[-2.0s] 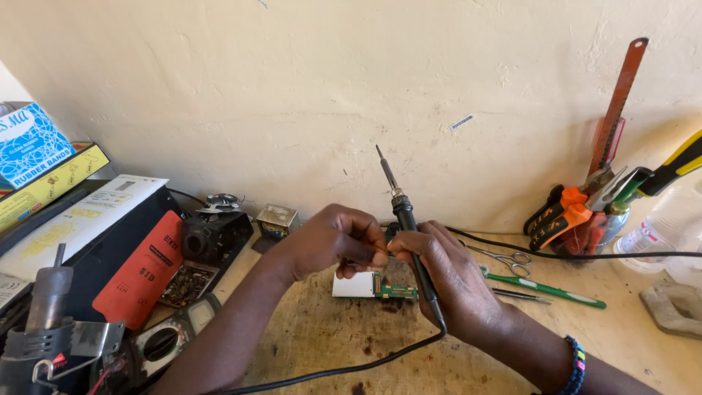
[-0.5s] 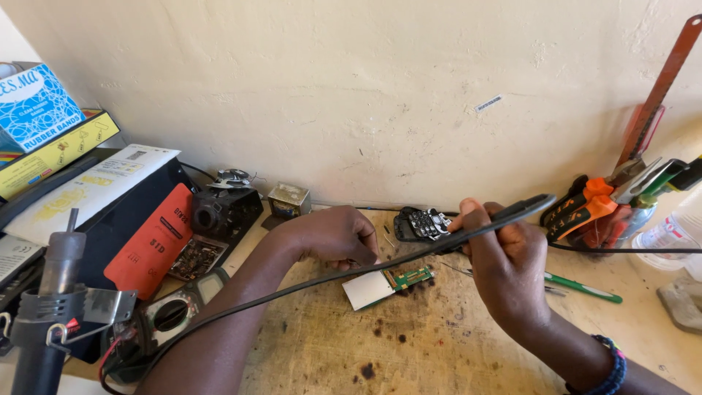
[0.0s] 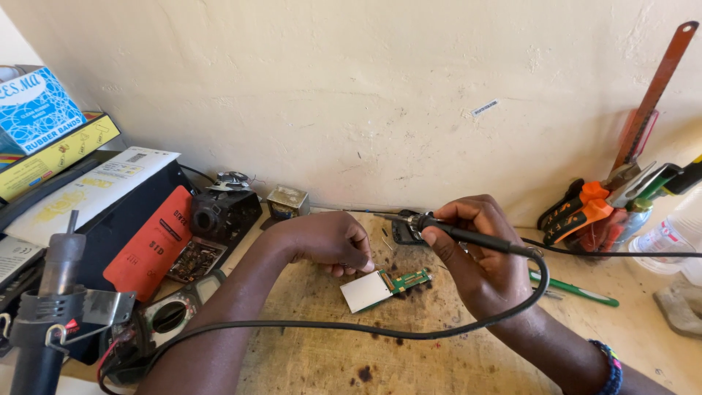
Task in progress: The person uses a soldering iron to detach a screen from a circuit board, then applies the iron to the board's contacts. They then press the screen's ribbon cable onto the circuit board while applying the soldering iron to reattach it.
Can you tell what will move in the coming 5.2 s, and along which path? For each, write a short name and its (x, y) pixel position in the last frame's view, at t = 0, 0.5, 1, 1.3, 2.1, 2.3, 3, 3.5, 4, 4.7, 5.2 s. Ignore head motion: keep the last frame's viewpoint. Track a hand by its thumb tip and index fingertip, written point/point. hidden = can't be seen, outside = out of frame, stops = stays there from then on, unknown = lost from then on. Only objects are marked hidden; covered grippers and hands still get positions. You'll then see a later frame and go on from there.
black soldering iron: (444, 229) (451, 228) (415, 210) (351, 208) (443, 248) (440, 259) (431, 262) (430, 263) (430, 262) (429, 266) (429, 245)
green circuit board with white screen: (380, 287) (383, 287) (365, 296) (365, 296) (365, 296) (365, 296) (365, 296) (365, 296) (365, 296) (365, 296) (373, 293)
left hand: (372, 270)/(360, 275) (397, 313)/(350, 282) (327, 165)/(316, 182) (317, 152)/(304, 166) (357, 279)/(356, 279) (355, 280)/(354, 281) (353, 279)/(351, 283) (355, 278)/(352, 281) (353, 278)/(350, 281) (340, 275)/(323, 272) (374, 318)/(335, 305)
right hand: (430, 231)/(438, 219) (435, 232)/(437, 218) (391, 217)/(399, 208) (327, 221)/(330, 215) (425, 242)/(436, 244) (419, 251)/(430, 251) (412, 259)/(418, 257) (414, 258)/(422, 257) (412, 258)/(418, 258) (413, 262)/(416, 266) (411, 244)/(409, 237)

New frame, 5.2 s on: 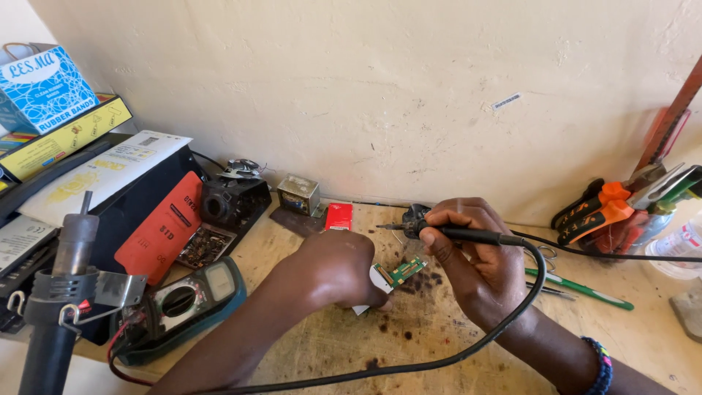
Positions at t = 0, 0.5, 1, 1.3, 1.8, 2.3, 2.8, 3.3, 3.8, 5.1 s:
black soldering iron: (448, 233) (436, 265) (440, 264) (442, 263) (442, 263) (435, 265) stops
green circuit board with white screen: (386, 280) (369, 243) (370, 231) stops
left hand: (387, 304)/(348, 290) (376, 263)/(349, 241) (368, 251)/(360, 221) (368, 248)/(363, 215) (369, 247)/(363, 220) stops
right hand: (429, 230)/(427, 224) (416, 261)/(425, 245) (420, 258)/(424, 252) (423, 257)/(427, 250) (419, 257)/(422, 248) (413, 257)/(417, 247) (412, 261)/(415, 250) stops

